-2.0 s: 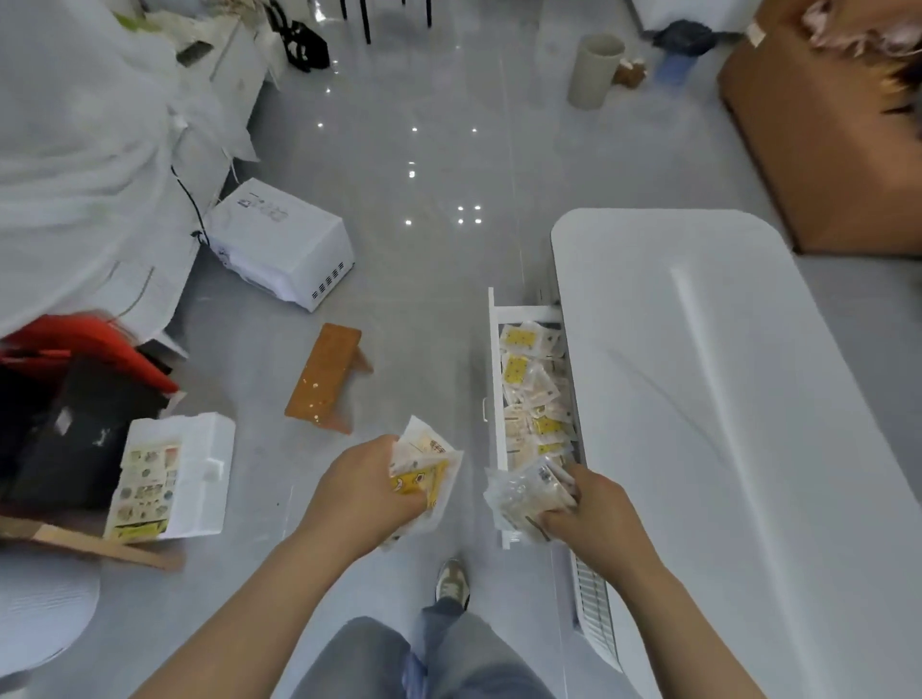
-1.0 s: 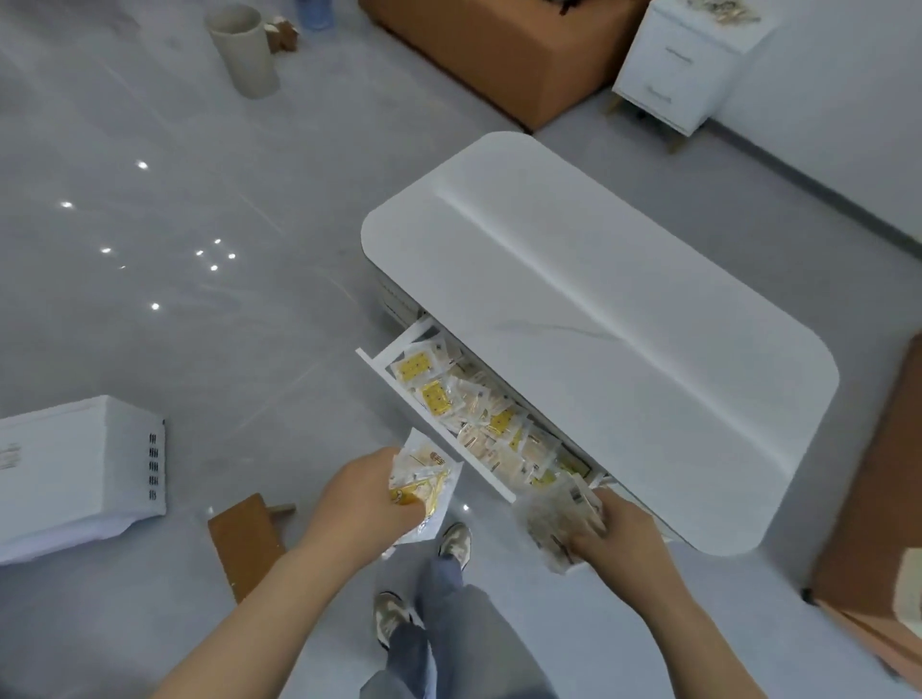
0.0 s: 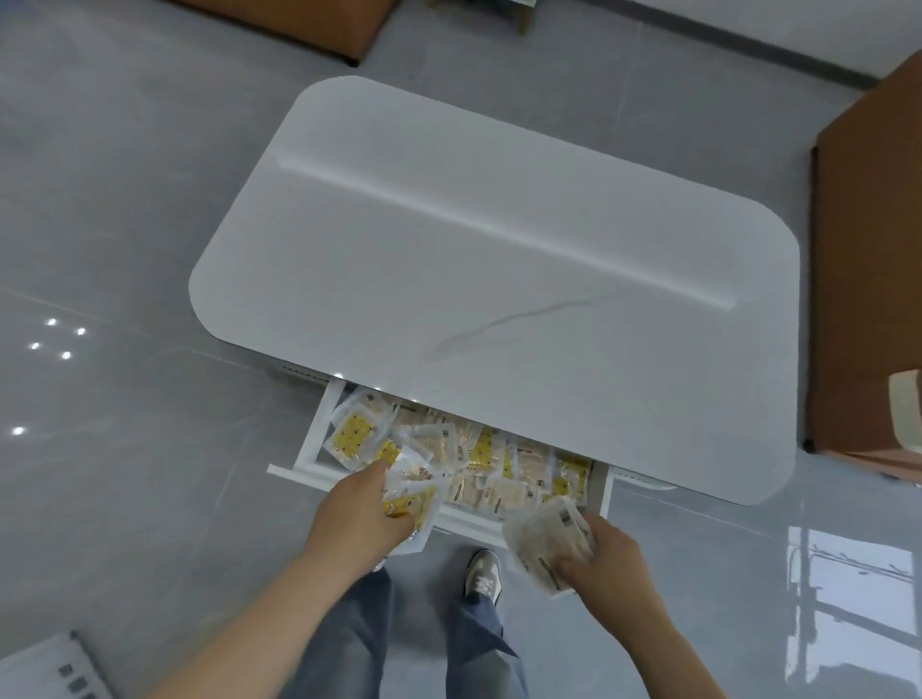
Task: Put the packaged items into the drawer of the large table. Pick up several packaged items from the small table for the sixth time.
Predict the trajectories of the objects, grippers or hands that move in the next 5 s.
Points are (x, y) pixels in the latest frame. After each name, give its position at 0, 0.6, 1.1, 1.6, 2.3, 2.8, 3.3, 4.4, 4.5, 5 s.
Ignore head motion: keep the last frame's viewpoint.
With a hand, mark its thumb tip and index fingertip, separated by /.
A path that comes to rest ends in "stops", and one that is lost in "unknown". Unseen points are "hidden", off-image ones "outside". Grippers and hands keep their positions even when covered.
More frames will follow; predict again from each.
bunch of yellow and white sachets: (412, 497) (392, 461) (384, 433) (373, 418) (364, 429) (432, 461) (469, 481) hidden hidden hidden
bunch of clear beige sachets: (546, 540) (506, 479) (467, 466) (447, 454) (422, 441) (477, 463) (537, 497) (662, 591) (662, 591) hidden
left hand: (409, 512)/(394, 486) (396, 468)/(389, 455) (387, 435)/(384, 435) (365, 424)/(362, 422) (378, 449)/(375, 432) (423, 451)/(422, 451) (456, 464)/(463, 454) outside outside unknown
right hand: (564, 564)/(554, 531) (517, 495)/(518, 483) (477, 477)/(479, 464) (456, 463)/(460, 448) (437, 452)/(426, 428) (494, 474)/(483, 456) (560, 519)/(555, 490) outside outside unknown

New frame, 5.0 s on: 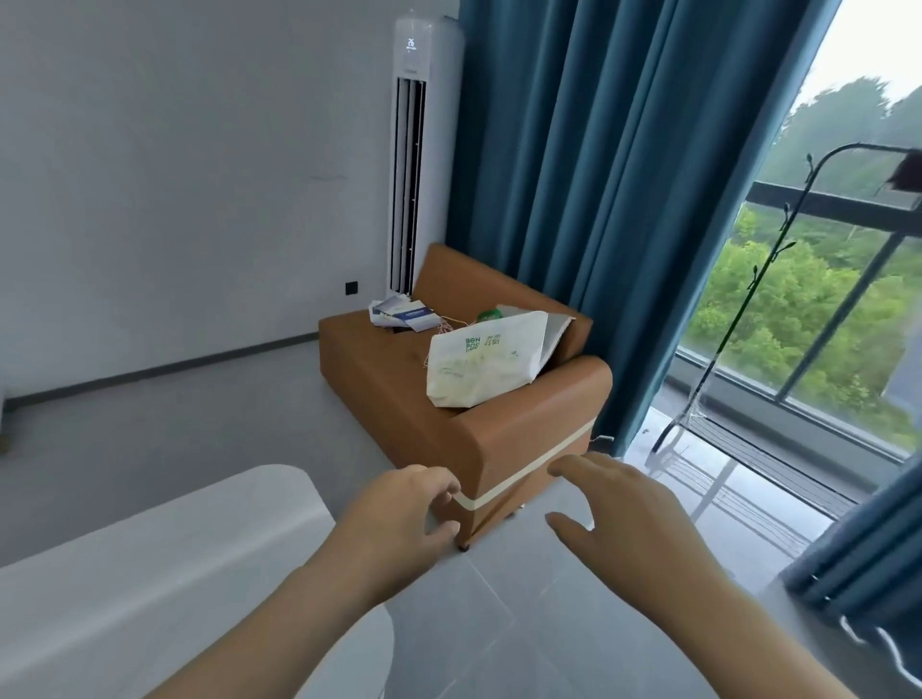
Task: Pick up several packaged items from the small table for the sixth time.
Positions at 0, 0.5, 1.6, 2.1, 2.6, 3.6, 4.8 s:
left hand: (467, 510)/(471, 477) (484, 321)/(485, 308) (334, 238)/(327, 229) (255, 208)/(248, 202) (179, 197)/(168, 192) outside outside
right hand: (550, 496)/(544, 473) (532, 313)/(520, 295) (361, 226)/(350, 216) (280, 207)/(267, 198) (198, 191)/(182, 185) outside outside

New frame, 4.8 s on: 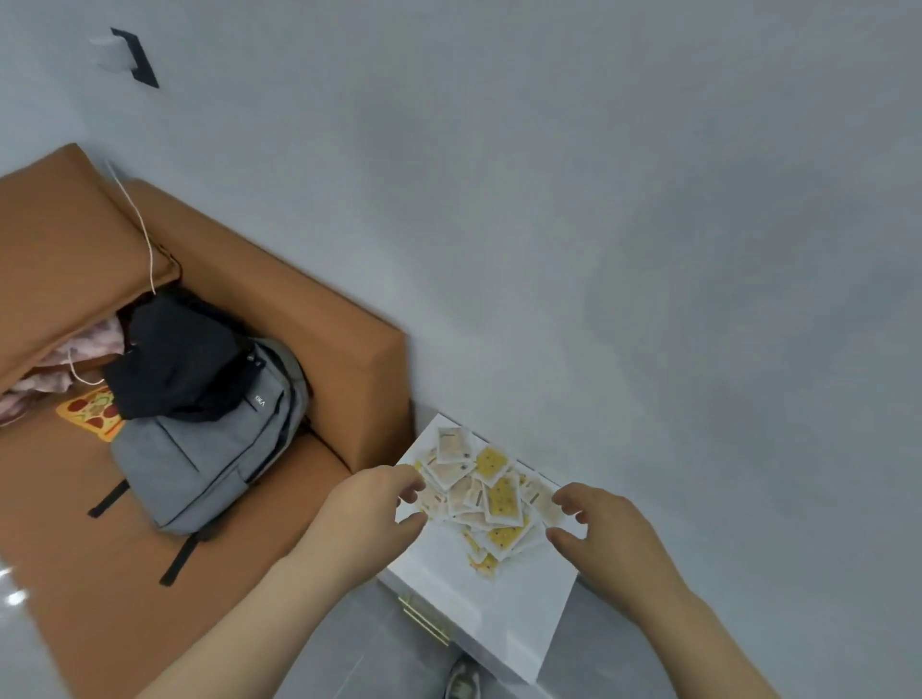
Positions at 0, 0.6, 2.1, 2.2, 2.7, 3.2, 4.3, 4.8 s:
bunch of beige printed sachets: (449, 453) (449, 453) (448, 460) (448, 463) (448, 468) (446, 467) (437, 466) (427, 457)
left hand: (426, 509)/(428, 483) (419, 440)/(417, 430) (449, 471)/(428, 448) (442, 477)/(428, 450) (438, 479)/(425, 448) (437, 480)/(425, 454) (428, 475)/(422, 455) (415, 459)/(410, 445)
right hand: (548, 530)/(547, 496) (513, 463)/(515, 450) (487, 485)/(499, 475) (482, 489)/(506, 474) (468, 491)/(511, 486) (479, 459)/(516, 481) (478, 486)/(497, 491) (487, 481)/(491, 472)

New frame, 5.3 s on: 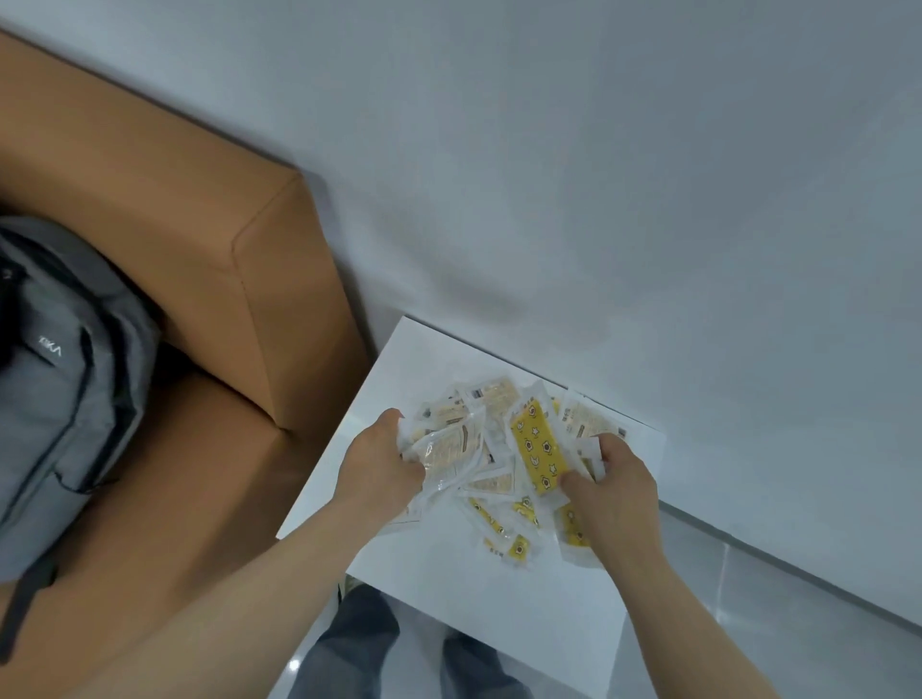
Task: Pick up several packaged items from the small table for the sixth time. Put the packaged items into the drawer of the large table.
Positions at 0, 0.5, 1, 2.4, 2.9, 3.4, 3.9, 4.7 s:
bunch of beige printed sachets: (439, 458) (445, 469) (432, 426) (394, 256) hidden hidden hidden hidden
bunch of yellow patterned sachets: (550, 458) (565, 478) (576, 438) (827, 255) hidden hidden hidden hidden
left hand: (410, 456)/(407, 438) (417, 467)/(410, 440) (387, 429)/(386, 398) (355, 252)/(346, 160) unknown
right hand: (569, 479)/(573, 466) (586, 496)/(591, 482) (605, 450)/(611, 389) outside unknown

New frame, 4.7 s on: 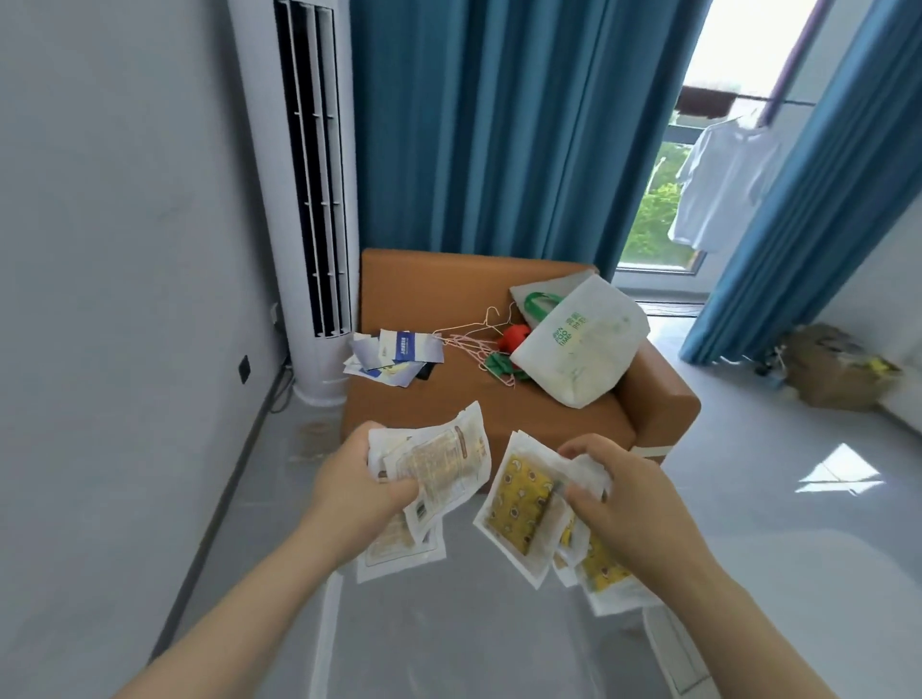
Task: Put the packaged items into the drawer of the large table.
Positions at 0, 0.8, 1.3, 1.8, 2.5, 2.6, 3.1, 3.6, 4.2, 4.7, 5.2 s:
bunch of beige printed sachets: (425, 481) (630, 364) (652, 318) (717, 314) (787, 325) (794, 325) (862, 341) outside outside outside outside
bunch of yellow patterned sachets: (540, 513) (693, 393) (695, 340) (758, 341) (826, 346) (829, 345) (888, 361) outside outside outside outside
left hand: (413, 482)/(406, 447) (622, 364)/(620, 350) (646, 319)/(652, 306) (711, 314)/(717, 306) (780, 327)/(780, 321) (785, 326)/(787, 320) (849, 339)/(855, 334) outside outside outside outside
right hand: (560, 483)/(553, 459) (711, 382)/(709, 365) (710, 335)/(709, 323) (774, 339)/(776, 329) (840, 345)/(843, 338) (844, 345)/(846, 338) (907, 362)/(910, 358) outside outside outside outside

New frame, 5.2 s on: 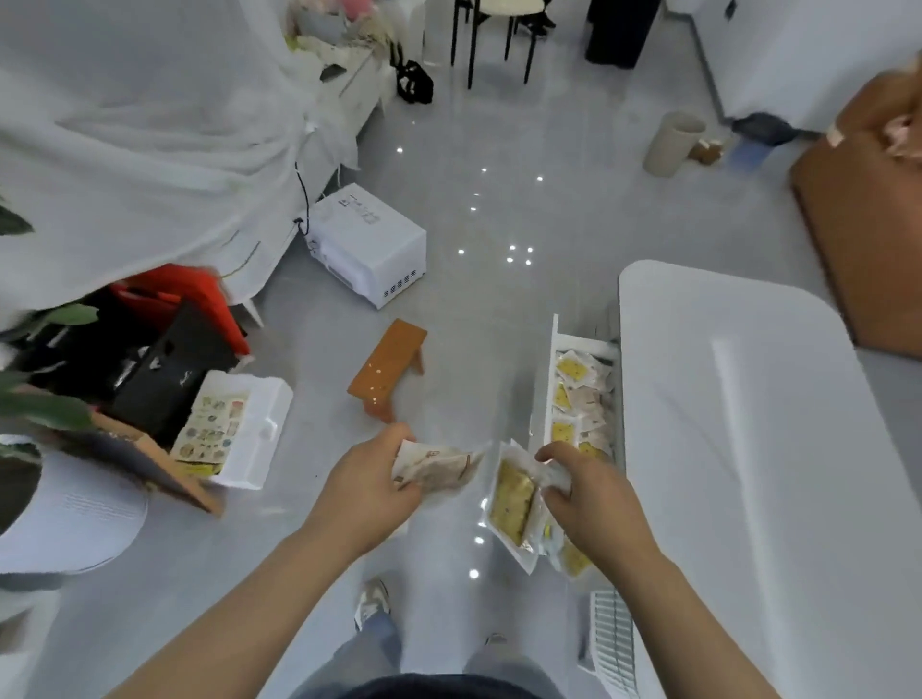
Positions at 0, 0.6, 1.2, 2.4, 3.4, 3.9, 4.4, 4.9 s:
bunch of beige printed sachets: (434, 467) (487, 349) (580, 313) (616, 352) (596, 432) (582, 444) (575, 448) (574, 453)
bunch of yellow patterned sachets: (526, 507) (558, 428) (621, 397) (618, 428) (595, 479) (585, 478) (579, 485) (579, 483)
left hand: (418, 476)/(412, 457) (467, 352)/(471, 337) (564, 308)/(574, 297) (611, 342)/(627, 344) (591, 428)/(600, 426) (591, 438)/(597, 439) (580, 443)/(599, 450) (580, 453)/(594, 463)
right hand: (549, 485)/(535, 457) (586, 412)/(585, 389) (645, 395)/(657, 381) (637, 449)/(645, 444) (600, 493)/(610, 497) (597, 497)/(605, 500) (593, 525)/(598, 522) (589, 520)/(609, 529)

